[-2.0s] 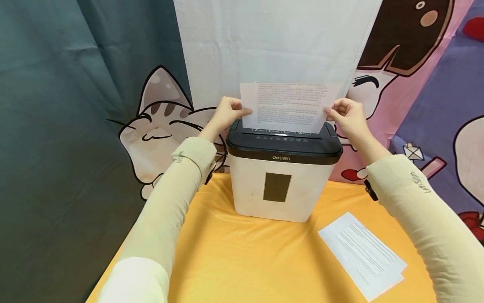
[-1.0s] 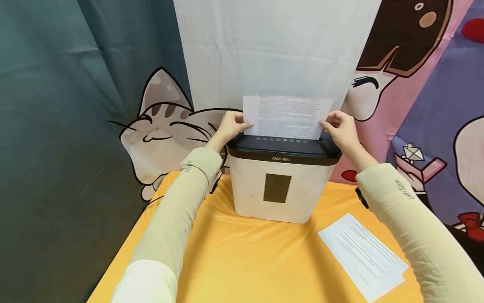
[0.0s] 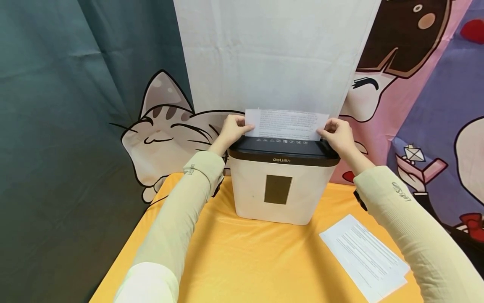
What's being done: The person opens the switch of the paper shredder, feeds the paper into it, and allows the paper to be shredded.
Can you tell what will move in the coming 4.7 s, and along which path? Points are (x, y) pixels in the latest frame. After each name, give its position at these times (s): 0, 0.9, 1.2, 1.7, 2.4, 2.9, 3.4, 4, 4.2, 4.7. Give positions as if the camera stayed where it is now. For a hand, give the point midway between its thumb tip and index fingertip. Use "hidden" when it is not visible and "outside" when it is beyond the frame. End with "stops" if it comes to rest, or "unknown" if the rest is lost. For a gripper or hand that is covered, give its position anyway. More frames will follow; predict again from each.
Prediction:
printed paper sheet: (286, 125) (284, 136) hidden hidden hidden hidden hidden hidden hidden hidden
left hand: (253, 125) (254, 128) (253, 127) (252, 128) (253, 139) (256, 150) (264, 171) (278, 201) (282, 213) (299, 226)
right hand: (320, 130) (317, 133) (318, 131) (322, 133) (326, 143) (338, 157) (364, 178) (394, 214) (400, 229) (399, 252)

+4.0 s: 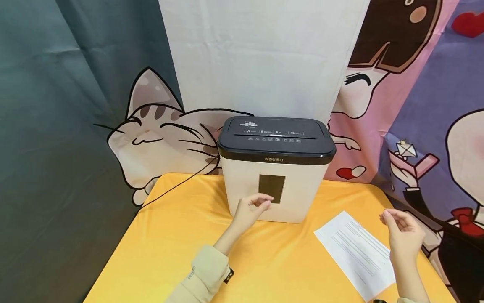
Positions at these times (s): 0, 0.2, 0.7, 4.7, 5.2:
printed paper sheet: (356, 252) (356, 252) (356, 252) (349, 242) (338, 239)
left hand: (272, 201) (275, 213) (293, 226) (313, 230) (313, 235)
right hand: (387, 212) (393, 227) (393, 249) unknown

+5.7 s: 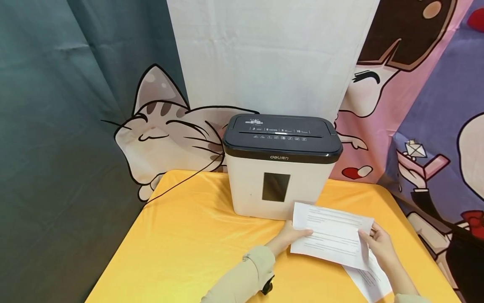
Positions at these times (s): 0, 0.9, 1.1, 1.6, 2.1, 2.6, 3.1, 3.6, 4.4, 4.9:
printed paper sheet: (331, 235) (301, 229) (294, 227) (279, 227) (271, 223) (275, 205) (278, 184) (282, 165) (285, 122) (288, 110)
left hand: (311, 230) (278, 224) (272, 224) (259, 227) (251, 221) (252, 203) (247, 186) (249, 167) (248, 124) (250, 109)

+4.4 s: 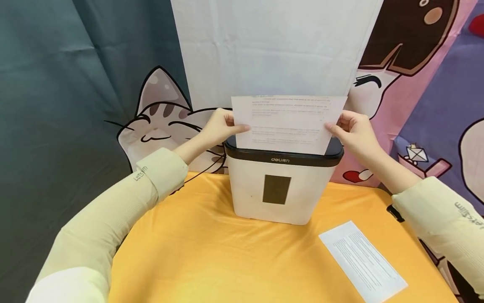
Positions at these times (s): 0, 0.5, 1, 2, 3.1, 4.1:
printed paper sheet: (286, 125) (289, 112) (287, 116) (286, 120) (284, 129) hidden
left hand: (250, 126) (252, 111) (253, 114) (252, 117) (250, 129) (249, 129)
right hand: (324, 122) (325, 111) (325, 111) (322, 123) (320, 132) (325, 134)

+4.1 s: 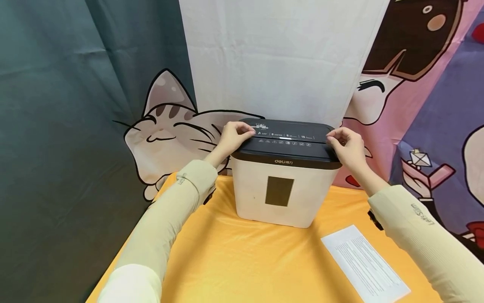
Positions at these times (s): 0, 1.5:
left hand: (253, 131) (279, 176)
right hand: (328, 136) (373, 174)

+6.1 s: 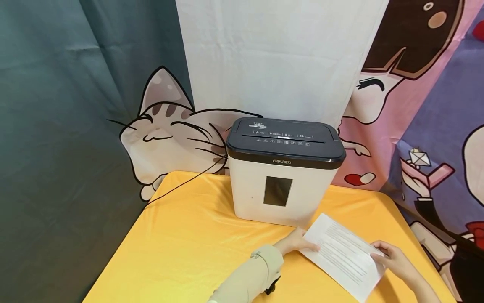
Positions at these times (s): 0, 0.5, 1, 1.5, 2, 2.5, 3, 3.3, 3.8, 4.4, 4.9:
printed paper sheet: (344, 256) (334, 250) (320, 234) (305, 225) (294, 224) (284, 221) (278, 210) (273, 203) (273, 195) (276, 173) (284, 144)
left hand: (320, 247) (312, 241) (299, 230) (286, 224) (276, 225) (264, 224) (251, 215) (243, 209) (237, 192) (236, 166) (239, 140)
right hand: (371, 255) (363, 249) (350, 239) (327, 232) (314, 229) (306, 226) (302, 216) (303, 209) (305, 196) (312, 175) (319, 150)

